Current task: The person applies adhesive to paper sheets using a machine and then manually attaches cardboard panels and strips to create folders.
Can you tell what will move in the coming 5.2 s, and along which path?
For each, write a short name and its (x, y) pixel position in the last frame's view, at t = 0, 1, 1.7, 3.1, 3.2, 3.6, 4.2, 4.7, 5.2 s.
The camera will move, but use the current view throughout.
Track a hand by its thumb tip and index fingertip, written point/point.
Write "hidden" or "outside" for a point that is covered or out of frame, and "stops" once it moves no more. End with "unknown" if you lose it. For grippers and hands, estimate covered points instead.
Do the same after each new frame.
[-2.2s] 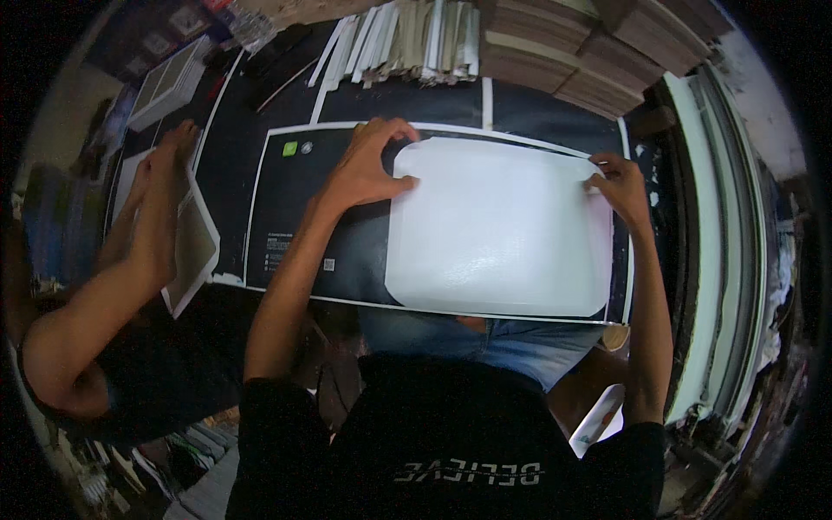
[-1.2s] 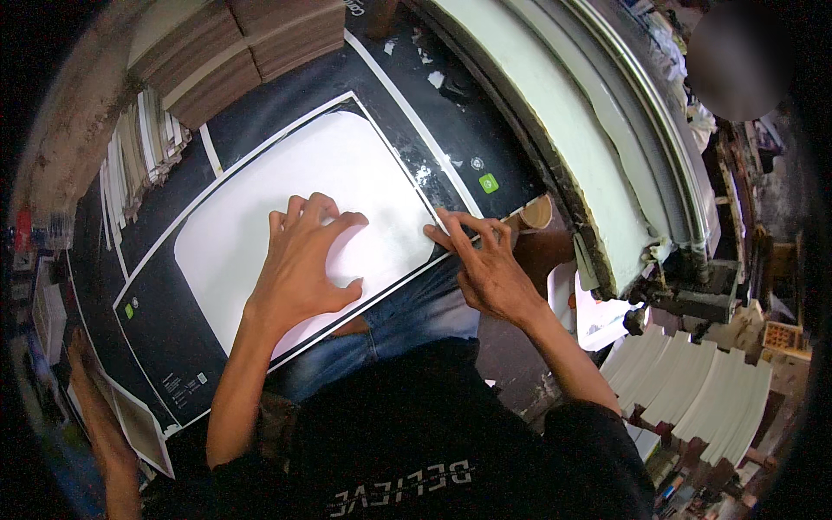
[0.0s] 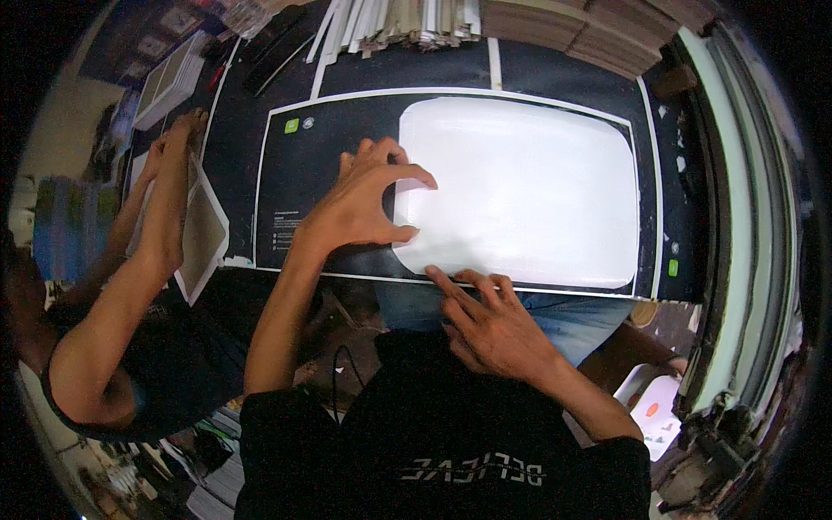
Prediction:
grey-brown cardboard panel: hidden outside outside (466, 181) stops
left hand: (404, 239)/(426, 190) (420, 237)/(437, 191) (420, 94)/(360, 9) (453, 246)/(404, 180) (453, 246)/(404, 180) (453, 247)/(405, 178) (450, 245)/(403, 172) (508, 183)/(495, 133) (506, 184)/(499, 135)
right hand: (453, 332)/(450, 306) outside unknown

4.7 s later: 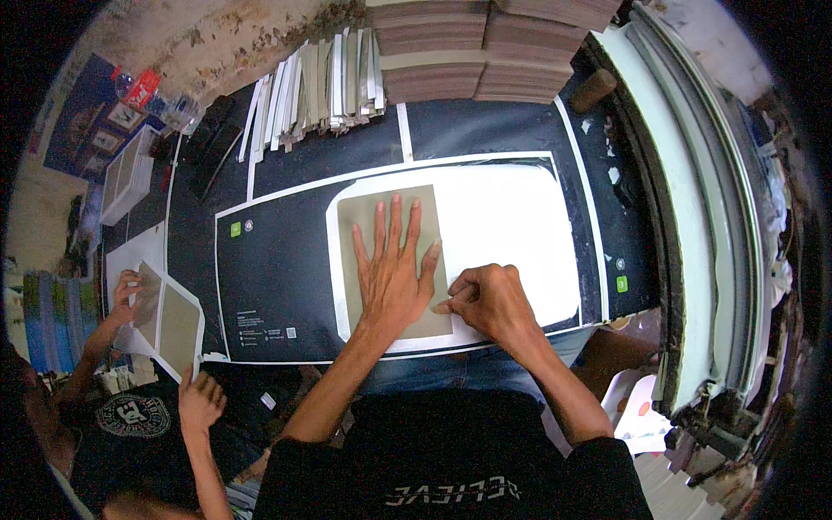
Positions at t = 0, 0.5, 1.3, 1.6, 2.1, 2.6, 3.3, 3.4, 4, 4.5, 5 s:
grey-brown cardboard panel: hidden hidden hidden hidden outside outside (513, 246) stops
left hand: (436, 249)/(415, 203) (434, 250)/(419, 205) (428, 246)/(418, 201) (427, 250)/(417, 205) (429, 245)/(417, 205) (420, 226)/(392, 188) (473, 305)/(460, 244) (471, 310)/(458, 245) (479, 321)/(460, 250) (480, 320)/(467, 235) (482, 323)/(476, 235)
right hand: (448, 304)/(456, 295) (453, 305)/(457, 285) (459, 303)/(444, 211) (457, 306)/(444, 216) (438, 32)/outside (519, 19)/outside (556, 269)/(571, 247) (554, 269)/(569, 248) (555, 271)/(569, 254) stops

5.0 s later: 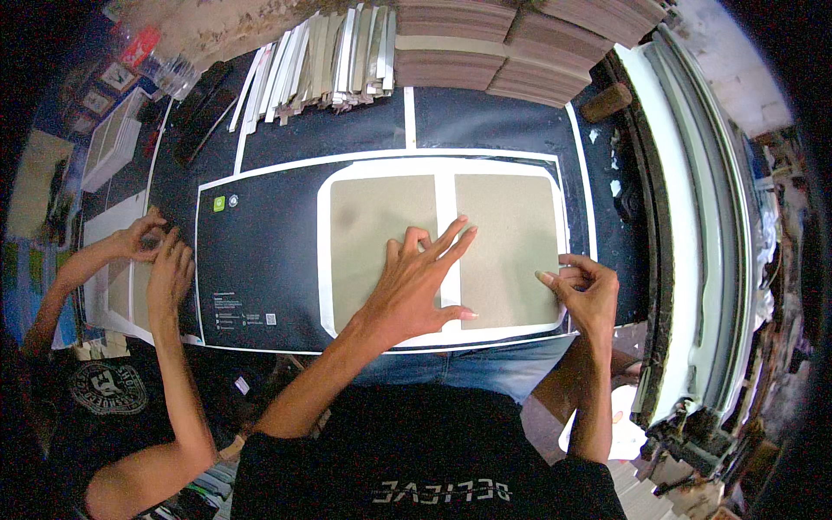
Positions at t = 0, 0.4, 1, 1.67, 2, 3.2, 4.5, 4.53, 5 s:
narrow white spine strip: (243, 91) (243, 91) (243, 91) (243, 91) (243, 91) (258, 96) (281, 93) (310, 101) (490, 251)
left hand: (470, 322)/(472, 232) (468, 321)/(470, 232) (468, 316)/(469, 215) (466, 312)/(475, 213) (348, 134)/(339, 119) (246, 121)/(241, 133) (229, 193)/(226, 188) (239, 206)/(237, 201) (406, 316)/(402, 308)
right hand: (545, 276)/(561, 264) (542, 273)/(568, 248) (503, 305)/(504, 199) (507, 320)/(492, 200) (509, 324)/(493, 202) (505, 320)/(489, 199) (499, 300)/(508, 202) (496, 292)/(515, 202) (517, 214)/(507, 231)

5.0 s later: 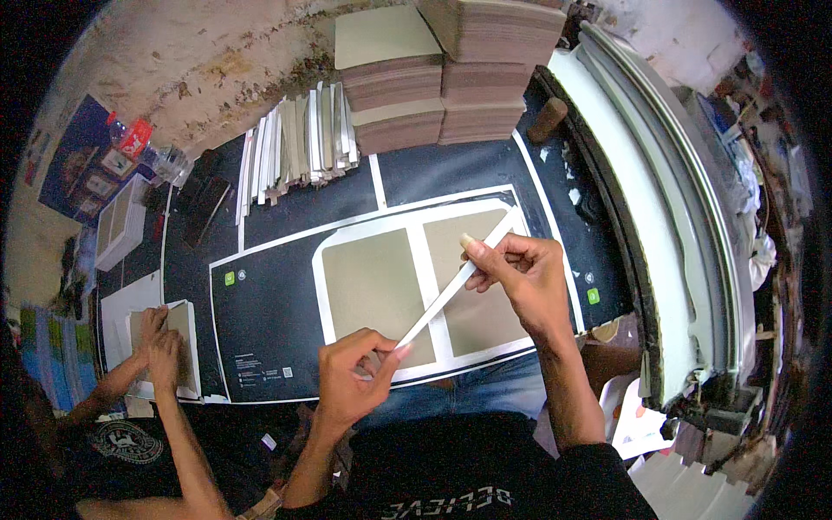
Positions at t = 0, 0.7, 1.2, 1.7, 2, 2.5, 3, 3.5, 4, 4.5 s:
narrow white spine strip: (456, 282) (427, 297) stops
left hand: (399, 351)/(394, 345) (413, 287)/(406, 260) (428, 293)/(420, 247) stops
right hand: (467, 245)/(466, 261) (446, 339)/(452, 343) (437, 335)/(449, 349) (436, 337)/(444, 343) (435, 335)/(447, 346) (444, 330)/(462, 343) (447, 344)/(462, 334) (447, 345)/(463, 334) (446, 349)/(464, 334) (447, 354)/(467, 335)

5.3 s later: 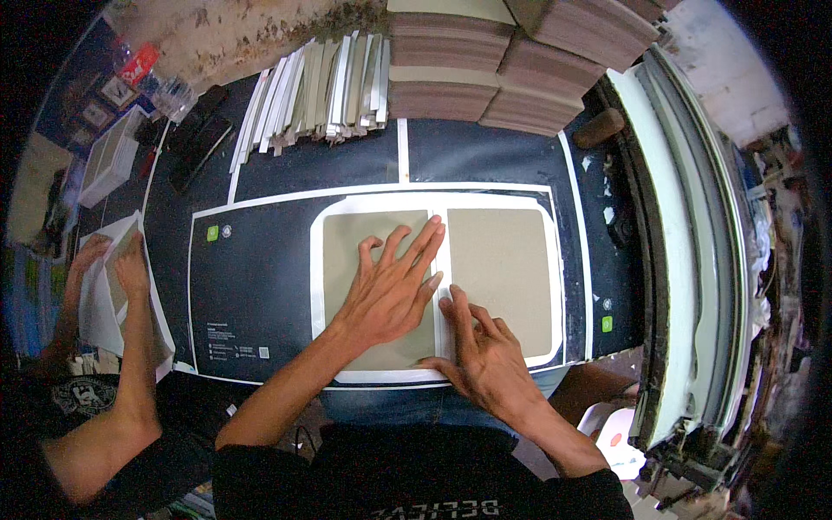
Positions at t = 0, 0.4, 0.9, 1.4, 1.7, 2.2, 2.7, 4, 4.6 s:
white paper sheet with cut corners: (442, 287) (442, 287) (418, 295) (405, 300) stops
grey-brown cardboard panel: (378, 289) (378, 289) (353, 302) stops
grey-brown cardboard panel: (501, 283) (501, 283) (477, 294) (475, 301) stops
narrow white spine strip: (441, 289) (440, 285) (413, 300) stops
left hand: (432, 279)/(439, 229) (433, 275)/(435, 220) (433, 264)/(433, 219) (485, 233)/(502, 200) (486, 234)/(497, 206) (492, 247)/(492, 203) (492, 241)/(507, 216) (486, 239)/(501, 223) (492, 258)/(492, 226)
right hand: (430, 362)/(463, 285) (487, 300)/(521, 241) (508, 256)/(522, 231) (506, 240)/(521, 212) (509, 233)/(516, 208) (518, 222)/(517, 210) (523, 237)/(515, 210) (522, 228)/(527, 157) (521, 234)/(540, 160)

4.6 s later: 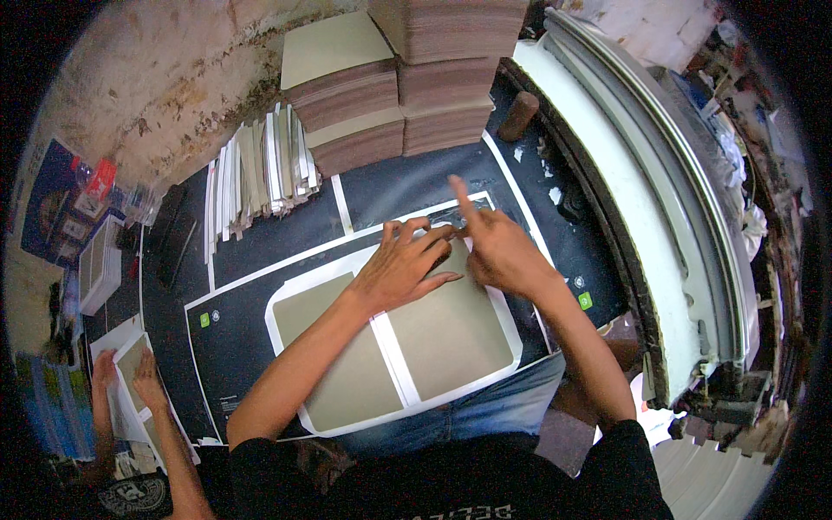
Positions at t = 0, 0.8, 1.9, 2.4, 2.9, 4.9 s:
left hand: (454, 278)/(446, 248) (452, 276)/(445, 255) (454, 282)/(456, 240) (455, 280)/(455, 242) (453, 279)/(457, 243) (342, 334)/(348, 317)
right hand: (475, 246)/(466, 173) (468, 238)/(469, 161) (477, 252)/(481, 172) (480, 244)/(488, 173) (505, 225)/(510, 185) (374, 298)/(367, 278)

